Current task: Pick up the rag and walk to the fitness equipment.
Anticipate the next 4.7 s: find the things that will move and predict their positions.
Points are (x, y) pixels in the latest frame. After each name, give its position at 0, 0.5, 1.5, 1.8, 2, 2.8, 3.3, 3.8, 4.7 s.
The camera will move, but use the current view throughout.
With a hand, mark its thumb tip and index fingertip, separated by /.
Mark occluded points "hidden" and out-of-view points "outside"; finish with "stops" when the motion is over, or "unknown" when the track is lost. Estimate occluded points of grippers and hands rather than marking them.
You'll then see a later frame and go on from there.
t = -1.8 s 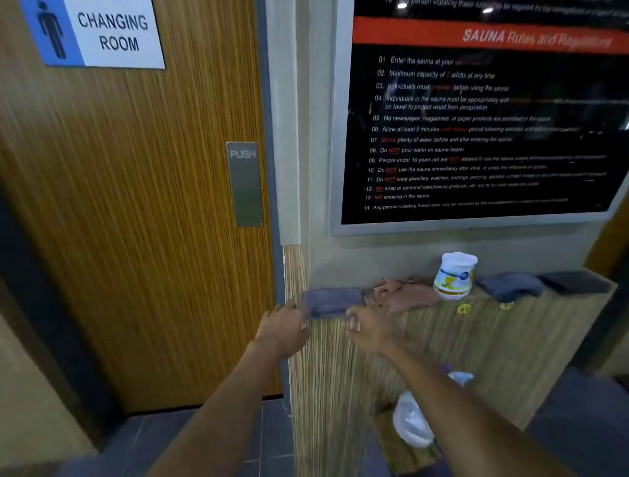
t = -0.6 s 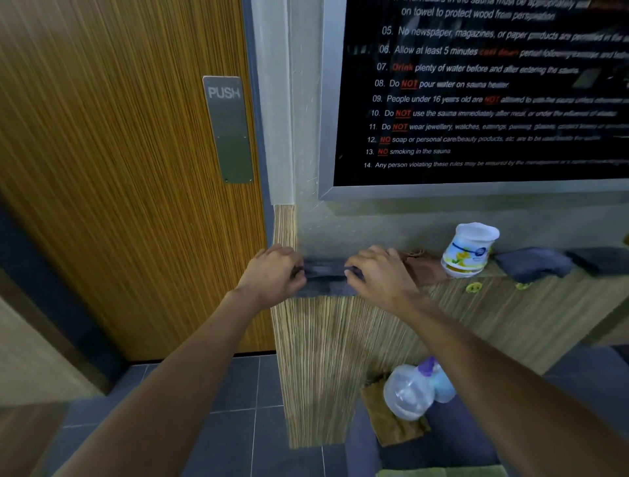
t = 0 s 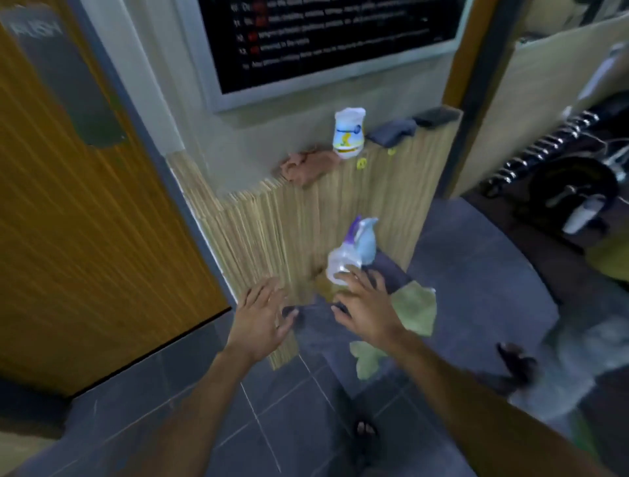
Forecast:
folded gray rag: (317, 326) outside hidden hidden hidden hidden hidden hidden hidden
left hand: (295, 313)/(285, 305) outside unknown
right hand: (337, 309)/(344, 312) outside unknown

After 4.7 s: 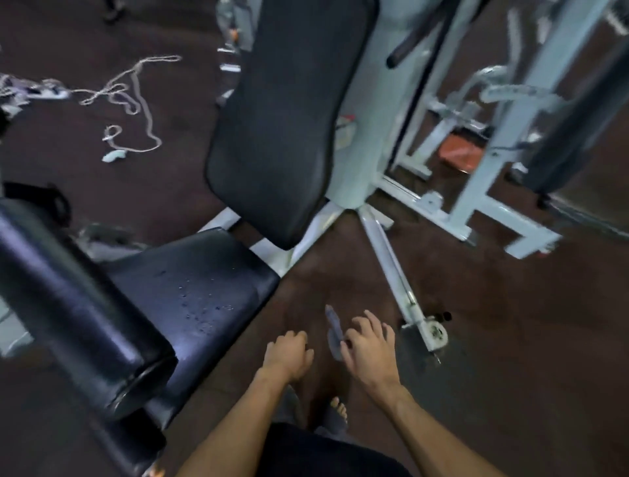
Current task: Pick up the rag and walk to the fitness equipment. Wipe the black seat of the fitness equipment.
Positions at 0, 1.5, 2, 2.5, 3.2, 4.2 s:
folded gray rag: (335, 334) (226, 276) (226, 283) (236, 260) (216, 240) (248, 277)
left hand: (312, 349)/(305, 341) (198, 285)/(188, 286) (189, 289)/(171, 284) (190, 284)/(167, 279) stops
right hand: (345, 355)/(350, 349) (219, 302)/(225, 300) (212, 281)/(216, 266) (223, 254)/(229, 241) (200, 235)/(207, 225) (233, 285)/(230, 269)

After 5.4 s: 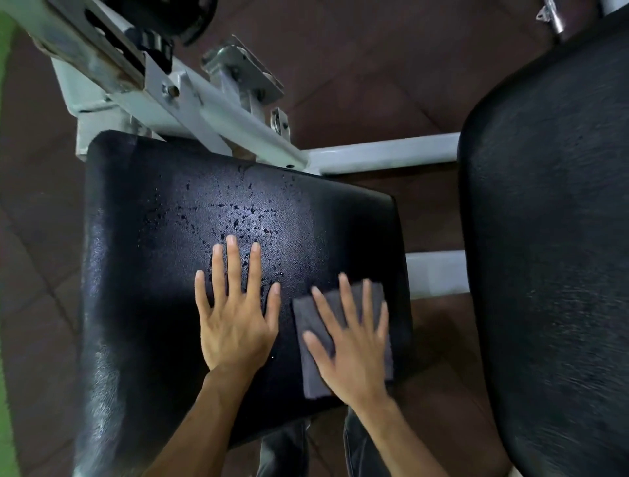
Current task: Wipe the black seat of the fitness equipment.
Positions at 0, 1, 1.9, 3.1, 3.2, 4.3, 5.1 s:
folded gray rag: (342, 339) (324, 326) (299, 259) (246, 200) (213, 215) (231, 266) (207, 299)
left hand: (271, 287)/(247, 248) (319, 327)/(311, 286) (328, 245)/(292, 207) (284, 195)/(260, 158) (250, 209)/(218, 173) (277, 258)/(243, 216) (254, 298)/(221, 252)
right hand: (307, 332)/(320, 289) (362, 270)/(380, 240) (353, 270)/(366, 239) (351, 269)/(365, 238) (350, 270)/(365, 238) (332, 261)/(354, 226) (319, 294)/(340, 256)

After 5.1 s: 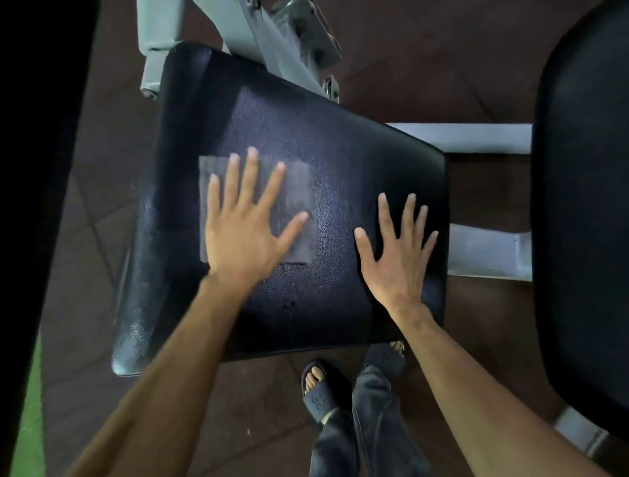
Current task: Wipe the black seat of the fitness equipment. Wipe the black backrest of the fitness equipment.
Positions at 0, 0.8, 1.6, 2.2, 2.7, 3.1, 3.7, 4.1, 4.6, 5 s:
folded gray rag: (255, 210) (243, 277) (365, 284) (391, 212) (386, 194) (392, 258) (401, 256) (391, 403) outside outside
left hand: (299, 218)/(275, 168) (283, 278)/(255, 235) (319, 217)/(307, 181) (322, 217)/(308, 178) (321, 218)/(309, 180) (320, 217)/(307, 180) (331, 310)/(320, 269) (352, 449)/(353, 365) outside outside
right hand: (360, 230)/(386, 198) (386, 259)/(410, 228) (330, 271)/(352, 234) (359, 200)/(377, 165) (348, 183)/(367, 148) (350, 294)/(373, 282) (382, 309)/(390, 311) (390, 476)/(412, 476) outside outside

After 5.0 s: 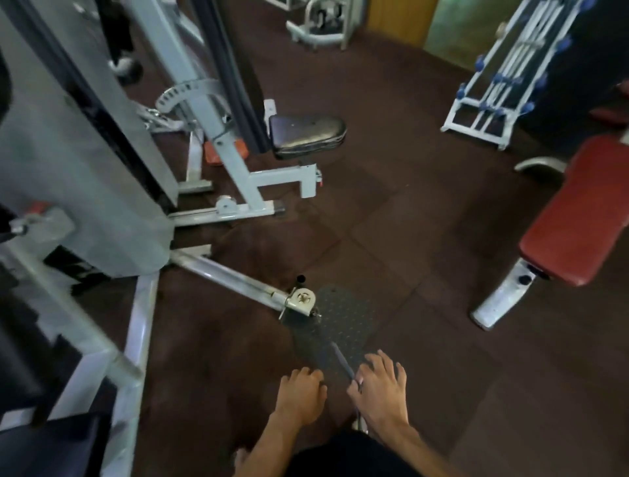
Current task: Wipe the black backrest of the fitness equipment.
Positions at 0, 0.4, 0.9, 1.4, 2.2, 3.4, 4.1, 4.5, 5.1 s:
folded gray rag: (347, 367) (399, 307) (393, 179) (364, 126) (331, 122) (314, 117) (325, 129) (314, 121) (316, 126)
left hand: (324, 383)/(320, 378) (380, 306)/(374, 307) (371, 182)/(367, 186) (344, 124)/(341, 128) (302, 118)/(301, 125) (294, 124)/(289, 118) (295, 124)/(290, 118) (293, 123)/(290, 118) (320, 120)/(316, 115)
right hand: (355, 405)/(360, 396) (408, 316)/(411, 318) (398, 180)/(398, 184) (368, 127)/(369, 131) (316, 126)/(320, 127) (302, 115)/(306, 110) (314, 134)/(315, 126) (302, 123)/(305, 115) (327, 112)/(329, 110)

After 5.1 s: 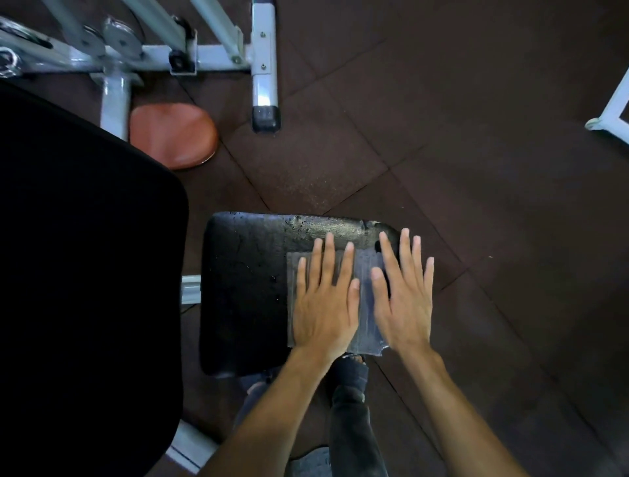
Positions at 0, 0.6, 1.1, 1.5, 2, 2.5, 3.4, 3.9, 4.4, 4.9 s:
folded gray rag: (336, 301) (300, 301) (264, 334) (245, 276) (313, 269) (316, 300) (387, 281) (386, 283) (400, 287) outside
left hand: (352, 280)/(343, 245) (323, 281)/(306, 245) (282, 321)/(252, 289) (250, 263)/(228, 232) (334, 250)/(319, 217) (251, 251)/(240, 219) (254, 252)/(240, 220) (280, 339)/(270, 300) (312, 354)/(308, 314) outside
right hand: (379, 267)/(387, 235) (366, 268)/(384, 236) (365, 272)/(382, 239) (364, 271)/(381, 238) (382, 264)/(389, 235) (284, 299)/(298, 262) (352, 275)/(369, 239) (346, 327)/(365, 316) (381, 334)/(384, 335) outside

